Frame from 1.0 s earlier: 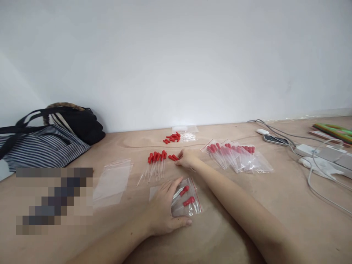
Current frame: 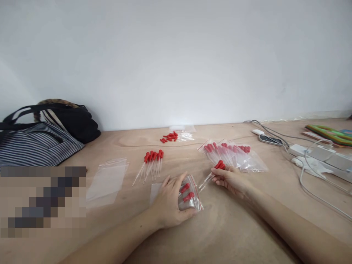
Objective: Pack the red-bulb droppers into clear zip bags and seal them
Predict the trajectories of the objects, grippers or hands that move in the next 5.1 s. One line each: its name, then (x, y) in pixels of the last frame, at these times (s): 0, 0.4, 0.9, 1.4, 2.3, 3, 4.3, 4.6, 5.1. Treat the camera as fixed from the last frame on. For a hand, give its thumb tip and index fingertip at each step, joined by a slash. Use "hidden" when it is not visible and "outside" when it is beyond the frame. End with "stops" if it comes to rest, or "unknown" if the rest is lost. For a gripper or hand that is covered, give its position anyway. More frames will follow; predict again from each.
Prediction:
pair of red-bulb droppers: (211, 175) (207, 179) (204, 180) (194, 186) (185, 192) hidden hidden hidden hidden
red-bulb dropper: hidden hidden hidden hidden hidden hidden (207, 169) (209, 180) (203, 186)
left hand: (193, 213)/(189, 174) (194, 213)/(190, 174) (194, 213)/(189, 174) (193, 213)/(190, 174) (193, 212)/(189, 174) (184, 217)/(183, 179) unknown
right hand: (210, 171)/(213, 171) (207, 174)/(210, 174) (204, 176)/(209, 174) (201, 175)/(203, 175) (198, 190)/(191, 180) (193, 167)/(190, 167) (212, 167)/(209, 169) (217, 176)/(212, 180) (211, 183)/(204, 186)

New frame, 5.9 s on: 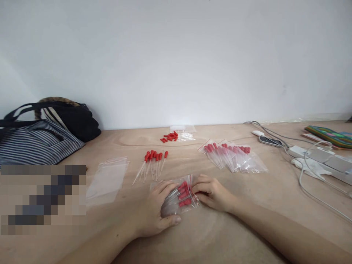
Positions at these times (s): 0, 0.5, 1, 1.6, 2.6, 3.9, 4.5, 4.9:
clear zip bag with droppers: (177, 197) (177, 196) (177, 198) (176, 195) (195, 173) (189, 167) stops
red-bulb dropper: (192, 195) (189, 196) (182, 200) hidden hidden hidden hidden hidden
left hand: (179, 220)/(181, 185) (179, 219)/(181, 185) (179, 220)/(179, 184) (179, 220)/(180, 182) (186, 182)/(192, 174) (185, 179)/(183, 186) (180, 184)/(182, 180) (181, 179)/(183, 180)
right hand: (193, 196)/(191, 198) (200, 195)/(201, 194) (192, 201)/(190, 199) (186, 193)/(187, 190) (209, 181)/(209, 177) (203, 184)/(198, 178) (205, 176)/(202, 175) (204, 176)/(205, 179)

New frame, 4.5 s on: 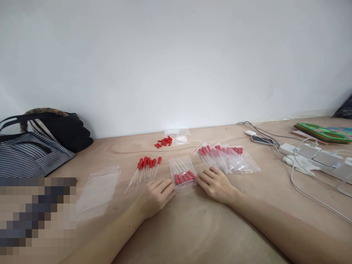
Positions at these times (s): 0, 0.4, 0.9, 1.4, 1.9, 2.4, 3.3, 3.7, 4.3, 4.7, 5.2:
clear zip bag with droppers: (183, 172) (184, 171) (183, 172) (183, 172) (183, 171) (183, 171) (187, 173) (186, 179) (212, 157) (209, 159) (210, 160)
bunch of red-bulb droppers: (145, 171) (145, 171) (145, 171) (145, 171) (145, 171) (145, 171) (145, 171) (145, 171) (145, 171) (146, 168) (152, 169)
left hand: (174, 191)/(176, 187) (174, 186)/(177, 187) (174, 185)/(175, 188) (177, 185)/(180, 184) (179, 183)/(180, 185) (183, 184)/(186, 185) (177, 190)/(179, 181) (172, 185)/(179, 180) (164, 190)/(170, 189) (152, 180)/(155, 176) (154, 173)/(152, 162)
right hand: (200, 181)/(196, 180) (198, 181)/(199, 184) (198, 179)/(196, 179) (194, 182)/(194, 185) (198, 180)/(196, 182) (194, 181)/(191, 182) (196, 183)/(193, 186) (195, 180)/(188, 174) (213, 155)/(214, 157) (208, 159)/(209, 155) (168, 187)/(168, 169)

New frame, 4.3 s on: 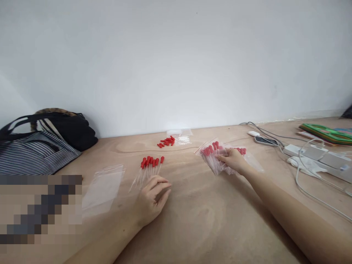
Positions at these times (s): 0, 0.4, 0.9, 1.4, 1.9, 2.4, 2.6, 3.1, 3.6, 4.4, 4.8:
bunch of red-bulb droppers: (149, 169) (149, 167) (155, 168) (166, 166) (163, 169) stops
clear zip bag: hidden hidden hidden hidden (106, 187) (109, 179) (129, 172) (172, 205) (164, 209) (167, 212) (167, 211)
left hand: (167, 189)/(173, 188) (155, 179)/(158, 175) (157, 172)/(155, 161) (166, 167)/(167, 160) (152, 168)/(151, 165) (125, 174)/(128, 171) (140, 170)/(144, 164) (184, 227)/(185, 201) (185, 237)/(180, 185) (185, 241)/(180, 184) (186, 251)/(181, 185)
right hand: (215, 156)/(217, 157) (211, 159)/(212, 155) (170, 186)/(170, 168) (170, 176)/(168, 163) (170, 177)/(169, 166) (170, 177)/(169, 167) (171, 176)/(170, 164) (191, 197)/(185, 200) (183, 199)/(183, 205) (184, 208)/(189, 203) (186, 205)/(188, 203)

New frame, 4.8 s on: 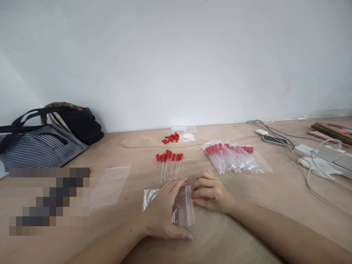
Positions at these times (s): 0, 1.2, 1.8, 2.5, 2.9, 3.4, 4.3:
left hand: (191, 245)/(186, 181) (193, 231)/(182, 176) (188, 223)/(180, 172) (189, 225)/(182, 173) (190, 227)/(184, 173) (192, 226)/(184, 174) (179, 229)/(176, 182)
right hand: (192, 201)/(193, 199) (190, 199)/(185, 198) (191, 198)/(189, 199) (193, 203)/(190, 206) (188, 209)/(182, 207) (191, 203)/(184, 207) (183, 215)/(171, 195)

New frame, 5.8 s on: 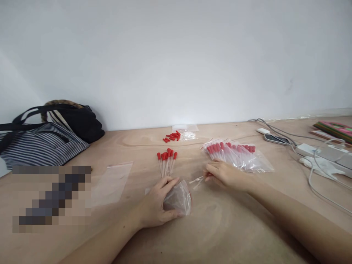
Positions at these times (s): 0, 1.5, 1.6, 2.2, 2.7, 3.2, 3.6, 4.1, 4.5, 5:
pair of red-bulb droppers: (202, 178) (192, 195) (190, 196) (178, 197) (173, 200) hidden hidden hidden hidden hidden
pair of red-bulb droppers: hidden hidden hidden hidden hidden hidden (172, 163) (172, 163) (181, 165) (190, 169)
right hand: (205, 176)/(206, 178) (207, 204)/(197, 185) (206, 200)/(197, 187) (189, 200)/(189, 193) (186, 198)/(186, 196) (181, 194)/(185, 191) (187, 161)/(179, 158) (178, 159)/(172, 157) (185, 160)/(183, 160) (196, 164)/(196, 165)

